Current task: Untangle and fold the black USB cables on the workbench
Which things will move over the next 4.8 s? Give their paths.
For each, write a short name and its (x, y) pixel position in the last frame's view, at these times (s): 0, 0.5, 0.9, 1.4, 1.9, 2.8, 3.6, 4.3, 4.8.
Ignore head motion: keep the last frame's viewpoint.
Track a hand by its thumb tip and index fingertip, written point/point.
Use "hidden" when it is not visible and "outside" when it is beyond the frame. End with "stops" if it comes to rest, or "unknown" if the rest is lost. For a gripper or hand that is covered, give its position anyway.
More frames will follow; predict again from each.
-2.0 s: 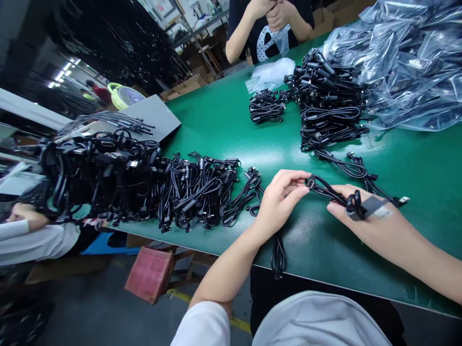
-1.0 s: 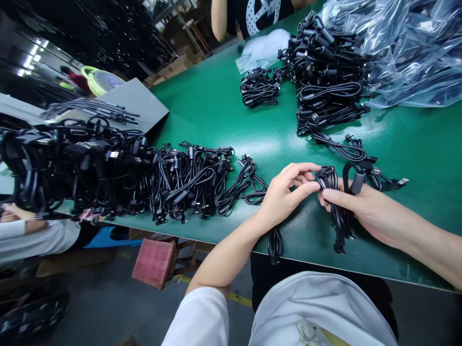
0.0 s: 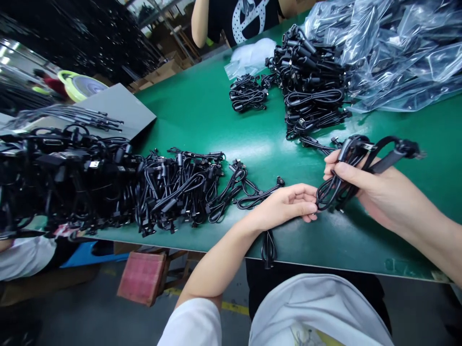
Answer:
bunch of folded black USB cables: (354, 171) (339, 189) (330, 194) (324, 199) (338, 180) (353, 171) (399, 131) (358, 145) (328, 200)
folded black USB cable: (258, 196) (258, 196) (258, 196) (258, 196) (258, 196) (258, 196) (272, 184) (263, 185) (294, 208)
loosely folded black USB cables: (321, 146) (321, 146) (321, 146) (321, 146) (321, 146) (321, 146) (343, 141) (324, 144) (336, 138)
left hand: (325, 213)/(322, 202) (318, 201)/(313, 191) (314, 193)/(302, 180) (311, 191)/(306, 188) (324, 204)/(317, 198) (325, 217)/(325, 204) (273, 190)/(274, 175) (262, 161)/(256, 143) (294, 183)/(294, 158)
right hand: (330, 163)/(328, 162) (320, 186)/(312, 180) (312, 200)/(305, 189) (307, 203)/(304, 192) (320, 178)/(322, 179) (326, 171)/(336, 170) (382, 139)/(383, 130) (341, 122)/(355, 124) (308, 206)/(307, 206)

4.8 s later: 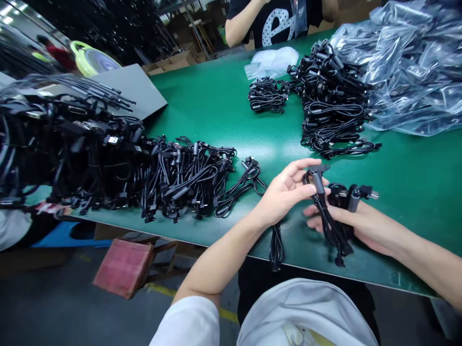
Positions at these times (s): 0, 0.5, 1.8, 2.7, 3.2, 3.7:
bunch of folded black USB cables: (348, 208) (354, 209) (345, 210) (383, 182) hidden hidden
folded black USB cable: (325, 210) (341, 210) (336, 210) (374, 189) hidden hidden
folded black USB cable: (276, 245) (276, 245) (276, 245) (276, 245) (276, 232) (313, 194)
left hand: (320, 186)/(318, 162) (325, 185)/(315, 185) (326, 191)/(316, 182) (351, 224)/(340, 223) (281, 236)/(267, 213) (316, 206)/(304, 191)

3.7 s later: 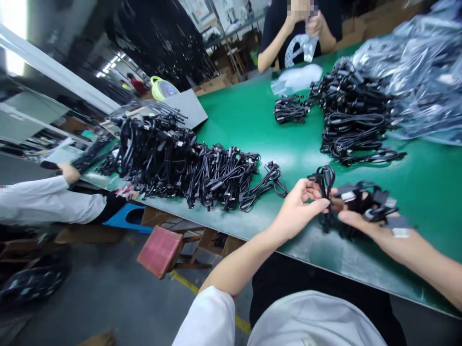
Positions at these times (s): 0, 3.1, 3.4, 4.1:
folded black USB cable: (326, 192) (339, 186) (337, 189) (365, 192)
left hand: (329, 205)/(319, 193) (326, 181)/(323, 175) (326, 180)/(325, 177) (348, 207)/(338, 195)

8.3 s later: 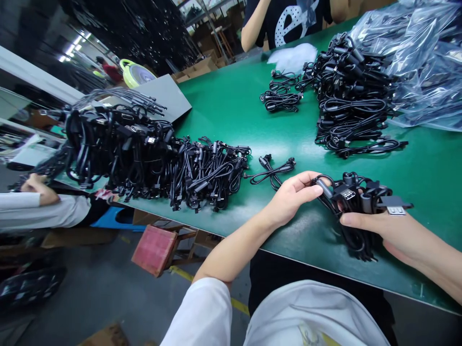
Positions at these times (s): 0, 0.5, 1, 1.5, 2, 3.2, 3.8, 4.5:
bunch of folded black USB cables: (359, 211) (367, 202) (361, 199) (359, 202) (362, 207) (389, 182) (388, 187) (374, 197)
folded black USB cable: (336, 202) (343, 199) (335, 198) (334, 199) (331, 205) (357, 189) (353, 188) (347, 191)
left hand: (326, 188)/(326, 185) (328, 190)/(320, 175) (332, 193)/(322, 175) (332, 192)/(320, 167) (323, 184)/(315, 175) (365, 238)/(339, 217) (345, 205)/(337, 198) (335, 196)/(328, 183)
right hand: (339, 219)/(336, 204) (347, 205)/(343, 200) (342, 208)/(347, 192) (336, 207)/(338, 192) (339, 200)/(336, 195) (359, 182)/(368, 179) (362, 180)/(364, 176) (346, 204)/(346, 188)

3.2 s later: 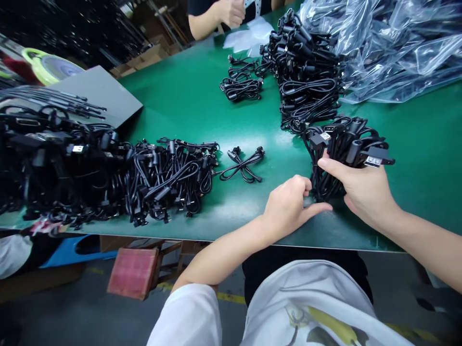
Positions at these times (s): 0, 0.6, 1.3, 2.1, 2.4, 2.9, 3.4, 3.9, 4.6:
bunch of folded black USB cables: (341, 154) (341, 159) (331, 171) (338, 109) (309, 107) stops
folded black USB cable: (318, 165) (314, 166) (310, 170) (280, 192) (275, 186) (272, 178) (285, 179) (281, 182) (286, 191)
left hand: (330, 209)/(308, 195) (307, 183)/(303, 178) (299, 176)/(294, 165) (273, 160)/(276, 157) (274, 168)/(265, 153) (252, 154)/(257, 149) (271, 164)/(277, 147) (278, 162)/(278, 154) (292, 187)/(289, 174)
right hand: (318, 159)/(326, 155) (320, 156)/(323, 153) (310, 182)/(310, 166) (319, 122)/(328, 105) (288, 110)/(293, 79) (297, 127)/(291, 114) (282, 170)/(272, 164) (280, 171)/(282, 159) (288, 188)/(291, 165)

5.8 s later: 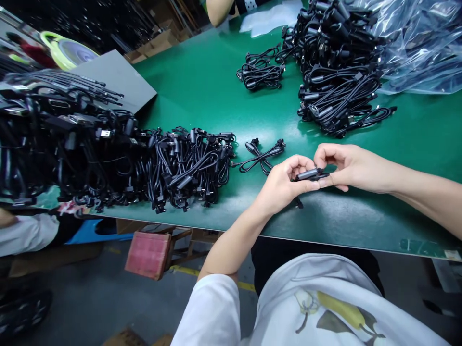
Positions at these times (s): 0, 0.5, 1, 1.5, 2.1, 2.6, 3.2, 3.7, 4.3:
folded black USB cable: (306, 180) (304, 176) (300, 172) (316, 175) (313, 175) (304, 179) (312, 179) (331, 163) (334, 153)
left hand: (327, 186)/(311, 173) (317, 172)/(308, 160) (312, 165)/(305, 155) (313, 162)/(307, 150) (302, 147)/(309, 151) (302, 147)/(315, 163) (320, 159)/(324, 180) (333, 173)/(335, 182) (326, 166)/(321, 187)
right hand: (312, 186)/(323, 172) (311, 176)/(319, 165) (307, 174)/(318, 162) (303, 170)/(328, 160) (321, 168)/(300, 164) (316, 167)/(311, 167) (322, 160)/(315, 153) (339, 134)/(330, 131) (330, 137)/(316, 143)

